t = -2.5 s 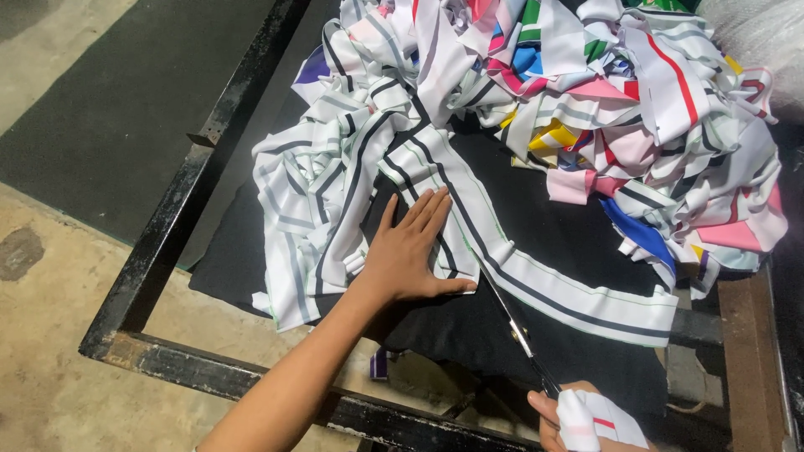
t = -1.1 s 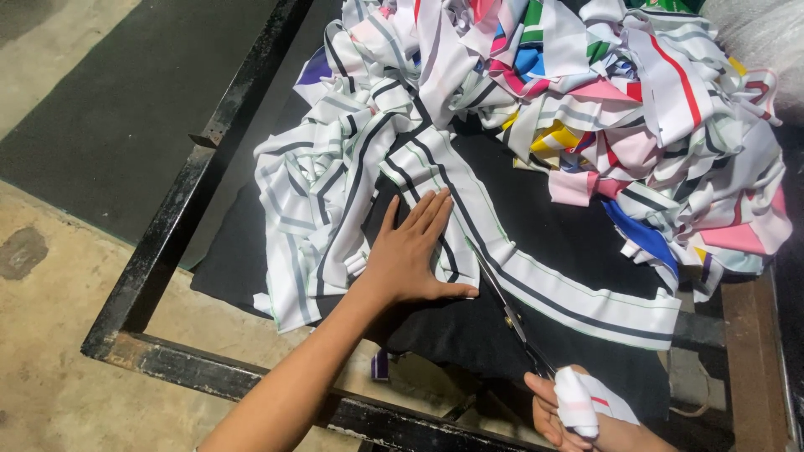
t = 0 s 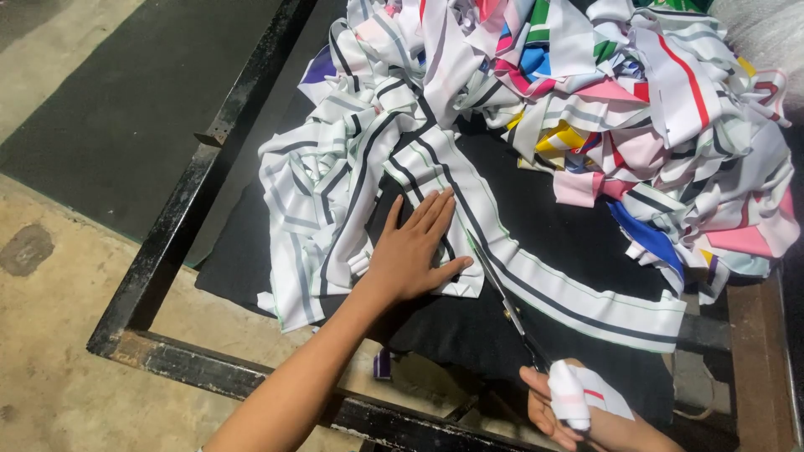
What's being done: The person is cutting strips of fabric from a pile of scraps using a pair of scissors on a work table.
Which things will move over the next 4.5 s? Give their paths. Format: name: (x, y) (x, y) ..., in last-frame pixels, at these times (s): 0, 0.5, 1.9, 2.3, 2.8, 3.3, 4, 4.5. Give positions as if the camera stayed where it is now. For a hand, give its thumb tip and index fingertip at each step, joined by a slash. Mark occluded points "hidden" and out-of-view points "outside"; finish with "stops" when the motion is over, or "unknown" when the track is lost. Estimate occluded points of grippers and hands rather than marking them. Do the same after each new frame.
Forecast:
left hand: (471, 261)/(454, 199) (471, 260)/(454, 197) (473, 264)/(453, 198) (473, 265)/(451, 198) (472, 267)/(451, 198) (471, 270)/(451, 199) (470, 269)/(449, 195) (445, 234)/(438, 192)
right hand: (559, 378)/(548, 436) (553, 377)/(548, 435) (567, 381)/(555, 433) (562, 380)/(547, 430) (533, 376)/(545, 427) (503, 358)/(538, 421) (504, 356)/(538, 398) unknown

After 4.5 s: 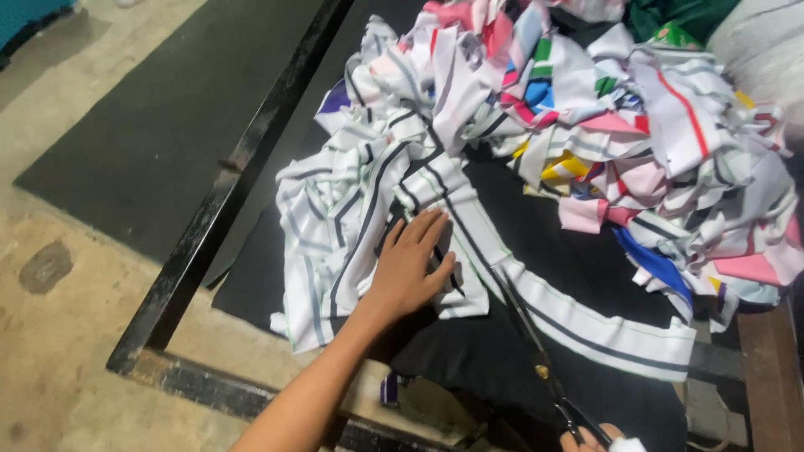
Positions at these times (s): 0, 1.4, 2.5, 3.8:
large black-handled scissors: hidden (610, 288) (625, 240) (542, 378)
white fabric strip with black stripes: (471, 251) (495, 229) (500, 240) (503, 259)
left hand: (454, 254)/(447, 214) (528, 195)/(509, 171) (475, 276)/(474, 273) (488, 280)/(479, 228)

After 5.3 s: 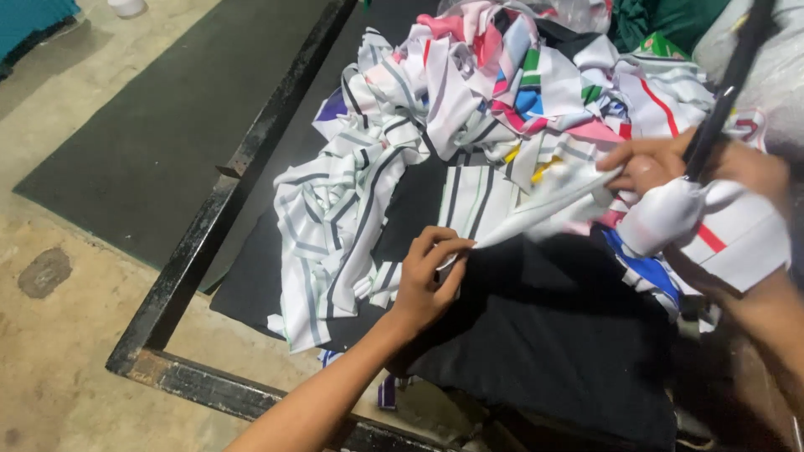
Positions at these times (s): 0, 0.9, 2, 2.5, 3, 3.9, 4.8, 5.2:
large black-handled scissors: (722, 107) (590, 252) hidden (602, 235) (562, 193) (576, 242) (504, 379) (497, 355)
white fabric strip with black stripes: (484, 226) (482, 238) (487, 242) (494, 240) (497, 235) (490, 240) (488, 245) (487, 246)
left hand: (463, 255)/(470, 245) (456, 265)/(454, 228) (453, 273)/(447, 251) (476, 291)/(490, 265) (472, 292)/(488, 271) (466, 263)/(453, 256) (468, 272)/(460, 254) (470, 278)/(461, 249)
right hand: (631, 184)/(662, 195) (579, 318)/(566, 285) unknown

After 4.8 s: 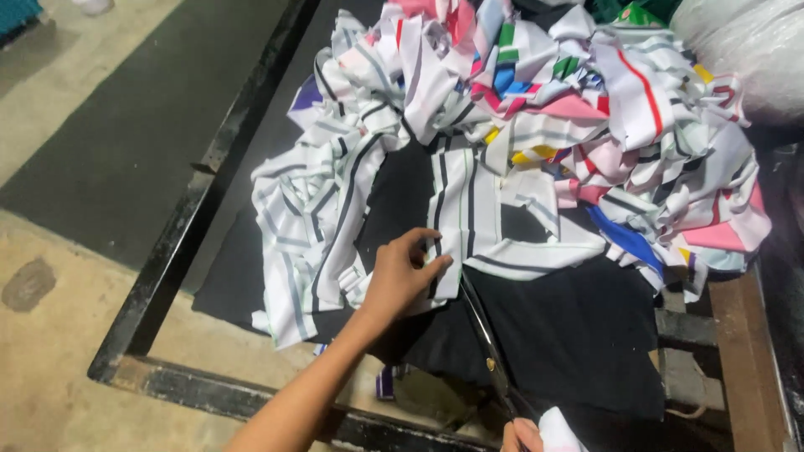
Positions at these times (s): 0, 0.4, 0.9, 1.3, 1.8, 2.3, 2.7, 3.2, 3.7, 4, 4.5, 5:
large black-handled scissors: (494, 363) (483, 339) (478, 332) (477, 332) (476, 329) (477, 325) (475, 324) (472, 318) (472, 310) (472, 313) (470, 311) (469, 306)
left hand: (448, 258)/(440, 241) (450, 264)/(441, 236) (455, 268)/(442, 241) (457, 269)/(440, 243) (457, 270)/(438, 241) (457, 271)/(437, 240) (457, 272)/(437, 240) (459, 272)/(439, 240) (460, 275)/(440, 241) (460, 275)/(440, 241) (460, 278)/(442, 241) (461, 281)/(443, 245)
right hand: (514, 415)/(518, 447) (508, 388)/(503, 438) (485, 382)/(492, 424) (482, 379)/(490, 422) (477, 381)/(480, 437) (487, 372)/(494, 417) (481, 366)/(492, 415) (480, 356)/(487, 411) (485, 351)/(486, 405) (480, 357)/(488, 406) (476, 351)/(480, 405) (471, 348)/(479, 398)

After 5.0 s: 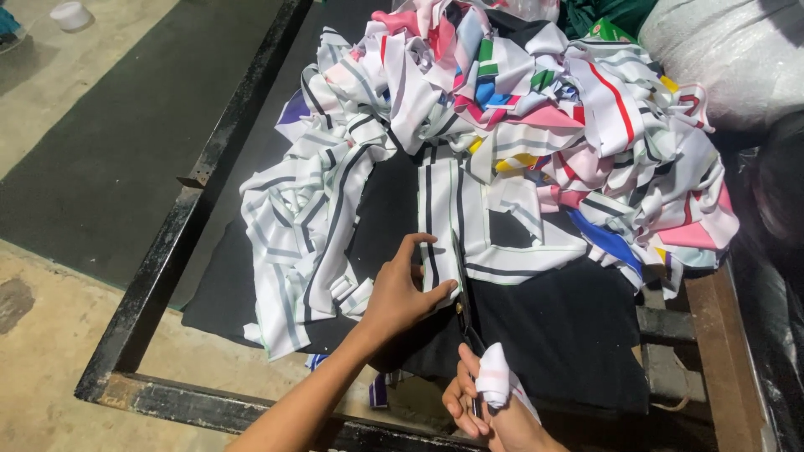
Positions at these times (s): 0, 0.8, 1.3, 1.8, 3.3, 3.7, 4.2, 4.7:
large black-handled scissors: (461, 306) (464, 302) (464, 296) (465, 296) (470, 290) (469, 285) stops
left hand: (453, 282)/(434, 247) (455, 287)/(436, 246) (454, 289)/(438, 247) (445, 275)/(442, 260) (445, 283)/(444, 272) (446, 276)/(438, 258) (437, 238)/(428, 232) (443, 241)/(435, 207)
right hand: (464, 347)/(473, 396) (467, 339)/(480, 389) (472, 333)/(480, 384) (475, 333)/(481, 381) (474, 327)/(490, 372) stops

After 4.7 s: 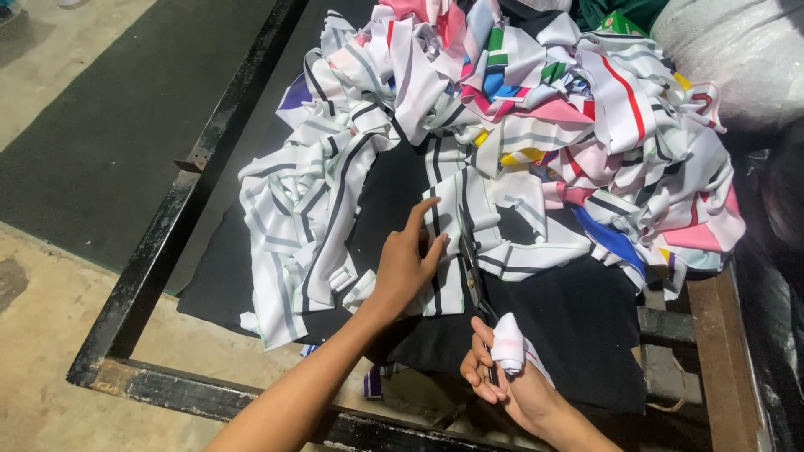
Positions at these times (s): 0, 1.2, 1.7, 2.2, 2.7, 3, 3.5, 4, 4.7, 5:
left hand: (445, 236)/(439, 201) (449, 246)/(454, 245) (450, 250)/(454, 248) (450, 254)/(454, 255) (454, 262)/(456, 263) (460, 274)/(463, 275) (444, 236)/(435, 212) (443, 247)/(450, 232) (436, 231)/(430, 227) (444, 233)/(438, 219)
right hand: (477, 320)/(491, 364) (472, 317)/(488, 361) (480, 315)/(490, 360) (481, 312)/(494, 358) (487, 306)/(496, 351) (483, 310)/(493, 355) (488, 321)/(496, 367) (466, 313)/(486, 356) (471, 323)/(484, 370) (486, 323)/(490, 369)

